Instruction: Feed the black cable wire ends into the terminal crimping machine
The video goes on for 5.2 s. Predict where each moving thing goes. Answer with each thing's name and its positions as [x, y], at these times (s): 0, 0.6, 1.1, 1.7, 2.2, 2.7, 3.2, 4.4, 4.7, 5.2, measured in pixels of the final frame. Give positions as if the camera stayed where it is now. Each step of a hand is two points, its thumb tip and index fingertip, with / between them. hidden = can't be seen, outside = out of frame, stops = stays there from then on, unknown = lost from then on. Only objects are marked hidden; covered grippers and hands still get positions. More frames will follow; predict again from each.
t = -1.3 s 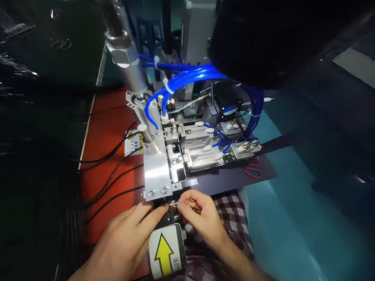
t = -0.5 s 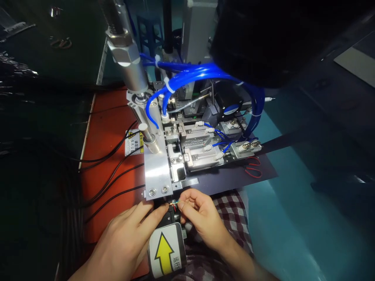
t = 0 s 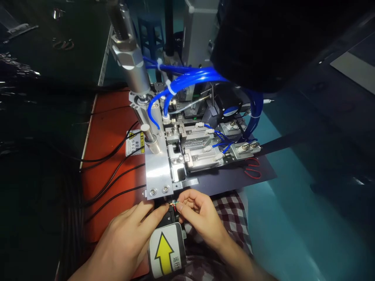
left hand: [155, 222]/[170, 206] [156, 222]/[170, 207] [155, 222]/[170, 207] [154, 222]/[169, 207] [154, 220]/[169, 206] [155, 221]/[168, 206] [155, 221]/[170, 206] [147, 220]/[165, 205] stops
right hand: [175, 204]/[179, 207] [176, 201]/[179, 207] [177, 201]/[179, 206] [178, 199]/[180, 208] [182, 195]/[182, 202] [178, 201]/[180, 206] [178, 200]/[179, 205] [180, 204]/[181, 212] [178, 198]/[175, 202] [177, 200]/[179, 207]

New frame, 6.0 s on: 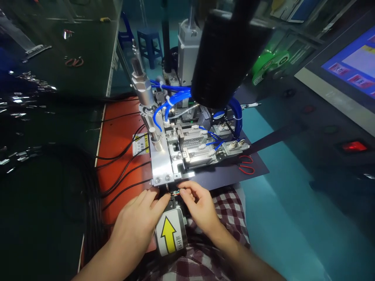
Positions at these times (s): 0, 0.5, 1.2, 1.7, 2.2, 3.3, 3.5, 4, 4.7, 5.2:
left hand: [150, 214]/[168, 196] [152, 209]/[168, 195] [154, 206]/[168, 195] [155, 204]/[168, 194] [157, 203]/[169, 194] [155, 205]/[169, 195] [150, 210]/[168, 196] [161, 211]/[173, 197] [166, 206]/[175, 194] [166, 208]/[175, 195]
right hand: [182, 190]/[178, 189] [184, 191]/[177, 189] [180, 190]/[178, 194] [181, 192]/[181, 198] [181, 191]/[177, 189] [180, 190]/[182, 198] [178, 189]/[182, 195] stops

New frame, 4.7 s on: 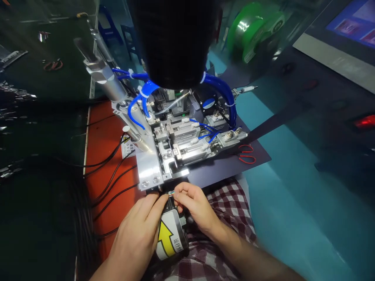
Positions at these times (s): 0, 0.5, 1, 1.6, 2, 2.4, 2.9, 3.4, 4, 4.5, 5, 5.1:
black cable with colored wire ends: [171, 194] [170, 195] [169, 197] [162, 195] [159, 198] [147, 193] [132, 188] stops
black cable with colored wire ends: hidden hidden hidden hidden hidden hidden [81, 266] [136, 230] [169, 227] [167, 228] stops
left hand: [158, 211]/[168, 197] [159, 213]/[168, 198] [156, 214]/[167, 197] [140, 223]/[153, 203] [137, 237]/[139, 210] [128, 231]/[137, 204] [83, 276]/outside unknown
right hand: [173, 193]/[176, 198] [173, 192]/[176, 195] [175, 192]/[176, 196] [170, 189]/[174, 196] [173, 189]/[174, 196] [189, 196]/[189, 200] unknown

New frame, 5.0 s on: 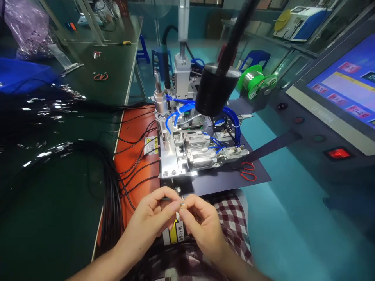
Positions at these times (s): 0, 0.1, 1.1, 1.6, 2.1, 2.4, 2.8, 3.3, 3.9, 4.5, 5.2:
black cable with colored wire ends: [180, 205] [179, 205] [178, 202] [179, 204] [179, 204] [179, 204] [179, 205] [182, 213] [180, 208] [179, 204] [177, 203]
left hand: [181, 201]/[181, 205] [180, 197]/[178, 205] [177, 198]/[175, 207] [182, 201]/[177, 208] [181, 201]/[177, 207] [183, 201]/[177, 207] [183, 202]/[177, 209] [183, 211]/[180, 215] [182, 204]/[179, 211] [182, 203]/[177, 211] [181, 200]/[175, 209]
right hand: [180, 209]/[182, 218] [181, 208]/[182, 218] [184, 201]/[182, 205] [182, 201]/[183, 205] [180, 202]/[183, 206] [180, 202]/[182, 205] [183, 199]/[183, 205] [183, 205]/[184, 210] [182, 200]/[185, 206] [183, 202]/[184, 208] [178, 199]/[180, 206]

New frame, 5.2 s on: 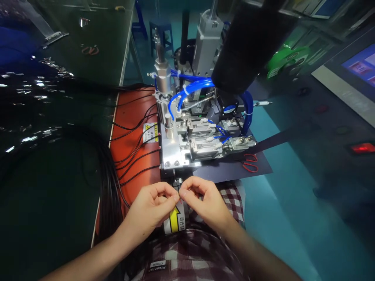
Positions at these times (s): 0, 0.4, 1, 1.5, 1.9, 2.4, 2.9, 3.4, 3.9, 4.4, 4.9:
black cable with colored wire ends: [179, 194] [179, 193] [181, 193] [181, 183] [181, 180] stops
left hand: [183, 192]/[177, 201] [182, 190]/[177, 200] [183, 193]/[180, 196] [172, 188]/[178, 187] [166, 188]/[179, 180] [168, 189]/[181, 179] [168, 188]/[179, 180] [169, 188]/[179, 179] [167, 188]/[180, 179] [169, 189]/[178, 182] [168, 189]/[177, 183]
right hand: [180, 191]/[182, 197] [183, 190]/[182, 195] [181, 191]/[186, 200] [187, 180]/[191, 186] [185, 177]/[187, 183] [184, 178]/[187, 183] [185, 178]/[187, 183] [185, 177]/[187, 183] [187, 178]/[188, 185] [187, 177]/[187, 182] [181, 175]/[182, 180]

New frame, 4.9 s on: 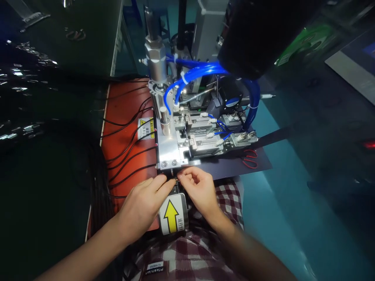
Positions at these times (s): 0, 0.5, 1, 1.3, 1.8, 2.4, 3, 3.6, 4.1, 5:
black cable with colored wire ends: [176, 180] [176, 181] [177, 181] [177, 181] [178, 181] [178, 180] [178, 179] [168, 183] [163, 185] [163, 185]
left hand: [165, 190]/[175, 183] [166, 191]/[175, 182] [166, 190]/[174, 183] [166, 190]/[174, 183] [162, 194]/[173, 182] [166, 194]/[176, 182] [163, 193]/[176, 181] [148, 198]/[159, 186] [139, 210]/[147, 187] [105, 201]/[128, 201]
right hand: [179, 175]/[180, 180] [184, 177]/[183, 183] [183, 177]/[185, 184] [181, 186]/[182, 191] [186, 176]/[186, 183] [182, 174]/[183, 184] [182, 173]/[183, 183] [181, 174]/[183, 184] [196, 172]/[189, 181] [207, 179]/[204, 190]

